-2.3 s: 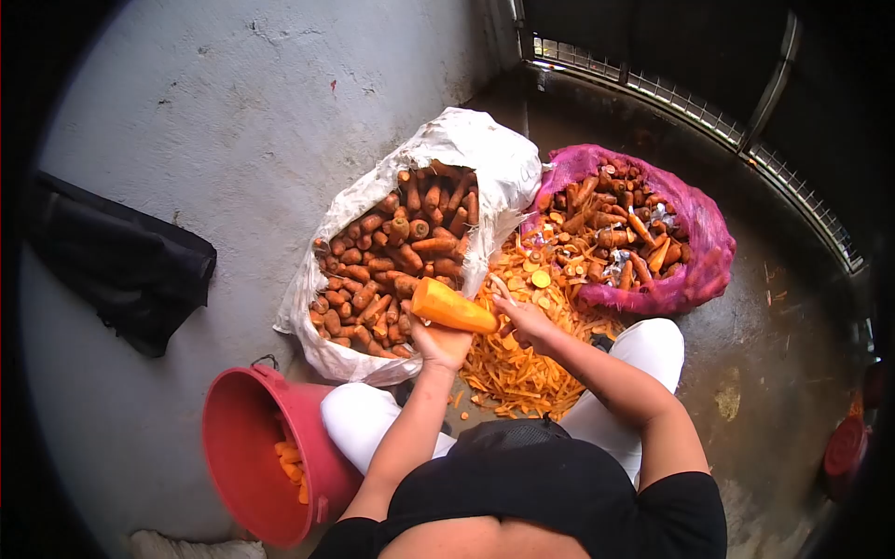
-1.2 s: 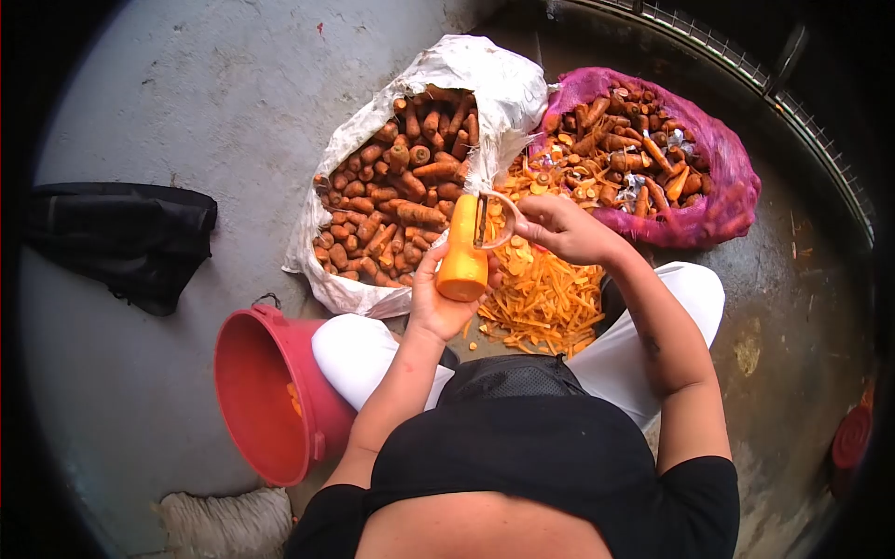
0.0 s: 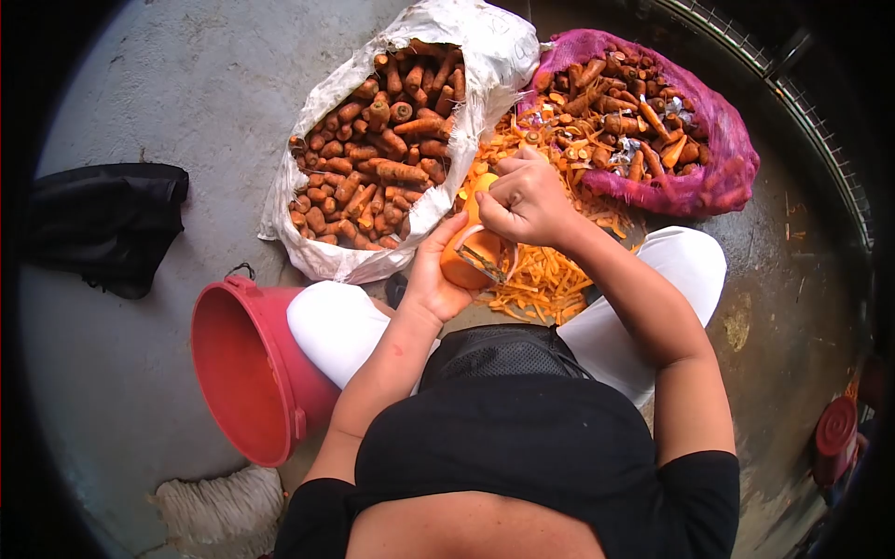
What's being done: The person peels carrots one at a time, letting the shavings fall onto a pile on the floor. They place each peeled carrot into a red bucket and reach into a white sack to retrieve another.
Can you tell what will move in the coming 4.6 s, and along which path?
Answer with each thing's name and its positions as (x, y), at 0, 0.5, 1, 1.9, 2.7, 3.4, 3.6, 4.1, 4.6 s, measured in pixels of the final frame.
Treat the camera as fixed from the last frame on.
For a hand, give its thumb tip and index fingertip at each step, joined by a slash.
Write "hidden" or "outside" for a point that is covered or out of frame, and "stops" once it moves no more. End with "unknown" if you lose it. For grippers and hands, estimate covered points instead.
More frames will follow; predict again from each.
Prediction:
large peeled carrot: (473, 249) (465, 244) (448, 226) (457, 244) (452, 253) (449, 238) (443, 232) (454, 264) (461, 246)
pale pink Y-shaped peeler: (488, 250) (475, 239) (525, 130) (475, 219) (458, 243) (521, 133) (476, 199) (462, 255) (475, 201)
left hand: (457, 214)/(485, 216) (448, 206)/(476, 211) (427, 213)/(469, 217) (437, 217)/(475, 219) (431, 214)/(462, 211) (424, 226)/(465, 228) (417, 222)/(453, 218) (433, 223)/(463, 229) (439, 227)/(472, 237)
right hand: (482, 198)/(513, 216) (465, 196)/(486, 206) (536, 116)/(544, 139) (472, 172)/(492, 188) (451, 199)/(478, 213) (535, 116)/(546, 140) (474, 156)/(488, 181) (452, 210)/(478, 218) (476, 159)/(498, 175)

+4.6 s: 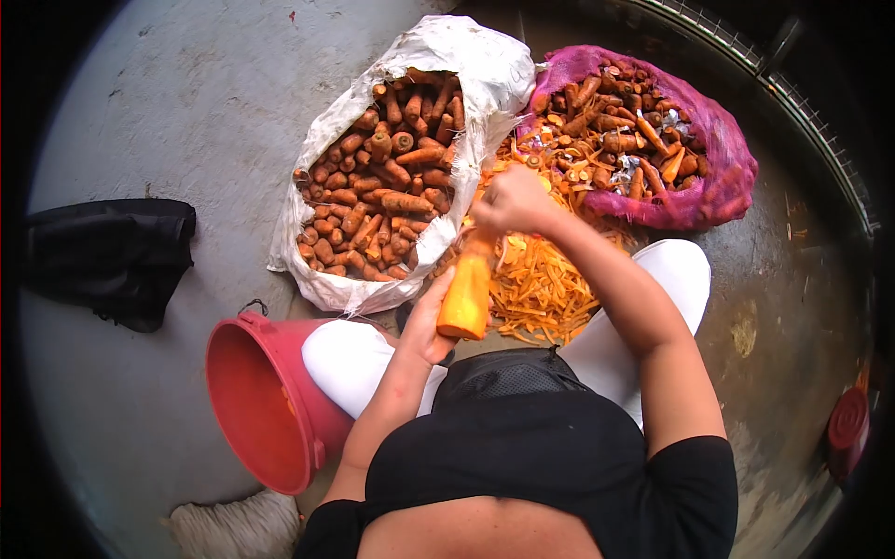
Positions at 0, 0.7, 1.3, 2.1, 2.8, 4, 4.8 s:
large peeled carrot: (468, 286) (429, 277) (244, 357) hidden hidden hidden hidden
thick carrot with brownish skin: (406, 204) (406, 204) (406, 204) (406, 204) (406, 204) (490, 221) (469, 219)
pale pink Y-shaped peeler: (480, 240) (498, 195) (482, 205) (485, 215) (405, 213) (475, 174) (506, 193)
pink-handled knife: (522, 219) (522, 219) (522, 219) (522, 219) (522, 219) (522, 219) (508, 195)
left hand: (446, 269)/(479, 276) (429, 274)/(437, 257) (230, 375)/(228, 352) (285, 222)/(291, 224) (304, 217)/(314, 215) (425, 244)/(414, 212) (409, 219)/(392, 203)
right hand: (478, 199)/(501, 212) (503, 171)/(518, 193) (481, 181)/(504, 208) (481, 223)/(494, 219) (415, 213)/(410, 192) (468, 178)/(471, 195) (503, 198)/(510, 200)

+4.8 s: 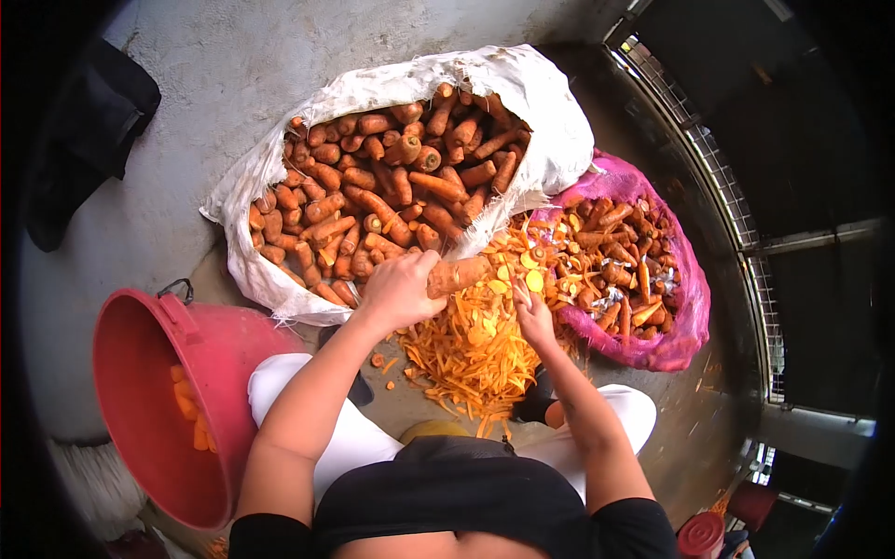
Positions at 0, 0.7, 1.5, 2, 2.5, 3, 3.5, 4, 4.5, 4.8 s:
thick carrot with brownish skin: (450, 277) (433, 274) (431, 280) (434, 282) (434, 282) (438, 293) (463, 300) (421, 267) (429, 281) (424, 305)
pale pink Y-shaped peeler: (520, 291) (518, 310) (512, 314) (512, 314) (511, 313) (513, 324) (495, 336) (499, 316) (523, 277) (541, 303)
pink-handled knife: (513, 286) (497, 295) (491, 301) (493, 302) (490, 293) (493, 305) (484, 327) (490, 305) (503, 342) (503, 342)
left hand: (444, 299)/(431, 268) (455, 299)/(440, 271) (450, 300)/(440, 273) (452, 303)/(443, 274) (455, 304)/(443, 274) (451, 313)/(447, 277) (474, 322)/(473, 292) (432, 243)/(441, 252) (428, 268)/(447, 277) (444, 297)/(468, 314)
right hand: (516, 296)/(518, 298) (508, 316)/(505, 300) (502, 316)/(499, 309) (504, 320)/(497, 307) (500, 317)/(496, 300) (502, 325)/(496, 306) (491, 337)/(493, 338) (499, 322)/(512, 325) (532, 289)/(528, 287) (561, 294)/(552, 302)

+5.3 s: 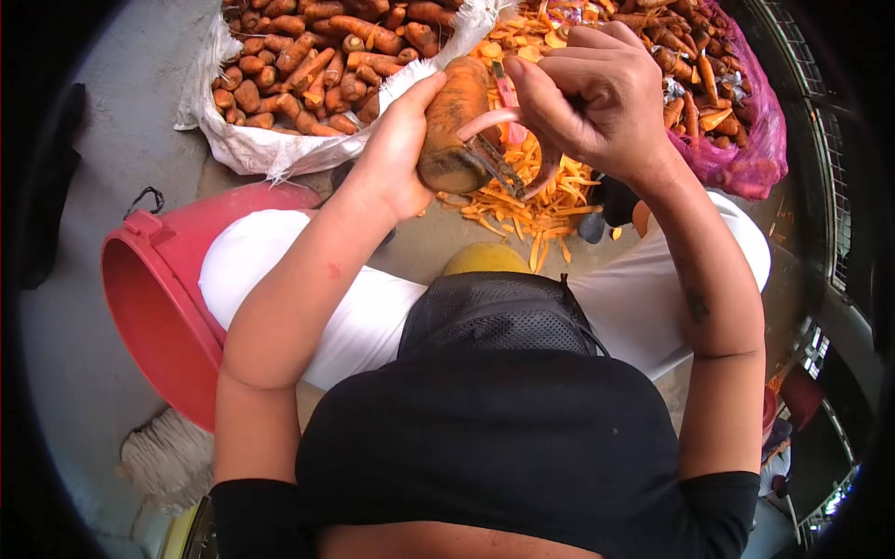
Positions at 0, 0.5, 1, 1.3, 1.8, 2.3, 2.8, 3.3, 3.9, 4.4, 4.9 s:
thick carrot with brownish skin: (456, 126) (468, 143) (475, 155) (477, 171) (478, 181) (481, 198) (455, 93) (448, 87) (465, 146) (489, 170) (472, 128)
pale pink Y-shaped peeler: (509, 147) (491, 164) (494, 169) (497, 181) (498, 186) (526, 140) (564, 38) (516, 113) (499, 161) (531, 116) (539, 64)
left hand: (444, 68)/(494, 79) (455, 86)/(496, 109) (459, 89)/(506, 111) (460, 91)/(512, 125) (468, 99)/(517, 126) (463, 124)/(512, 144) (482, 125)/(437, 65) (438, 40)/(471, 48) (448, 92)/(486, 104) (476, 100)/(509, 128) (450, 83)/(489, 104)
right hand: (511, 75)/(552, 101) (494, 88)/(538, 115) (498, 83)/(547, 112) (495, 92)/(538, 121) (497, 98)/(539, 126) (535, 69)/(562, 101) (588, 3)/(591, 32) (517, 42)/(540, 75) (502, 90)/(533, 106) (542, 47)/(563, 71) (558, 13)/(563, 41)

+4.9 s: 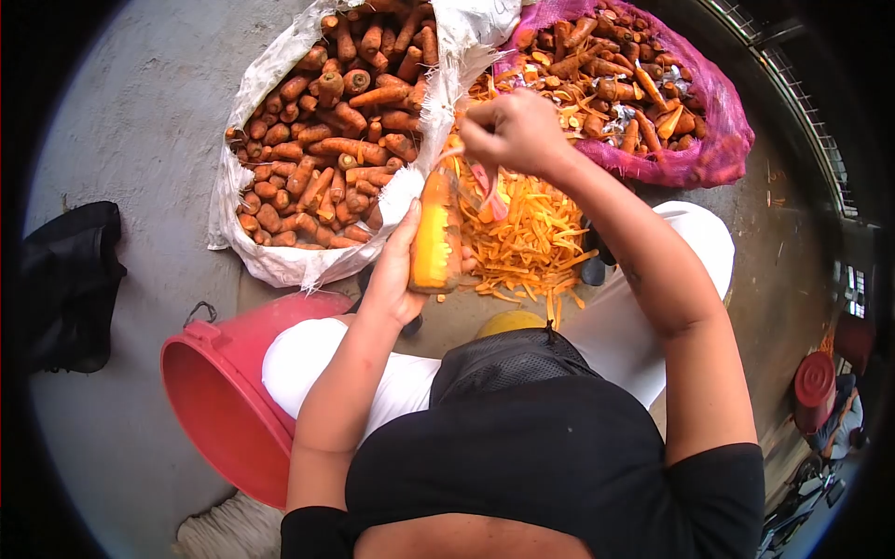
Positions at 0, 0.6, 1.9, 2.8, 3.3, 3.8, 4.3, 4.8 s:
thick carrot with brownish skin: (438, 232) (447, 249) (442, 248) (431, 231) (442, 248) (431, 225) (444, 248) (431, 224)
pale pink Y-shaped peeler: (470, 168) (458, 258) (452, 255) (451, 234) (453, 254) (474, 141) (454, 258) (469, 139)
right hand: (468, 122)/(483, 140) (446, 205)/(474, 209) (439, 205)/(464, 208) (442, 175)/(469, 183) (442, 201)/(471, 204) (478, 100)/(486, 122) (442, 206)/(469, 208) (482, 98)/(492, 116)

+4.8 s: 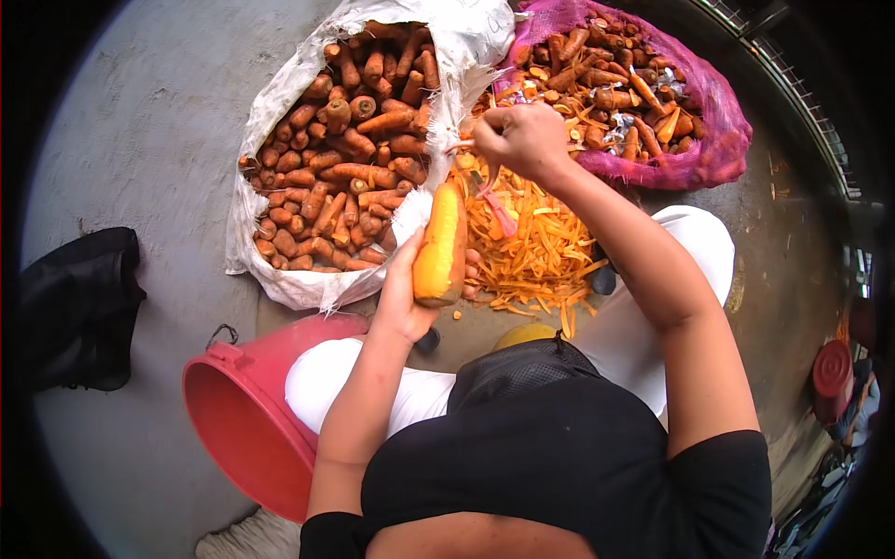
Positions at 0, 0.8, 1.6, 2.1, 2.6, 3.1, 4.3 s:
thick carrot with brownish skin: (442, 245) (451, 252) (455, 268) (443, 245) (451, 271) stops
pale pink Y-shaped peeler: (473, 162) (499, 150) (465, 275) (465, 165) (460, 277) (473, 191) (467, 232)
right hand: (482, 123)/(493, 138) (505, 119)/(516, 133) (452, 221)/(479, 225) (472, 125)/(475, 145) (450, 229)/(474, 231) (472, 148)/(480, 163) (463, 183)/(482, 191)

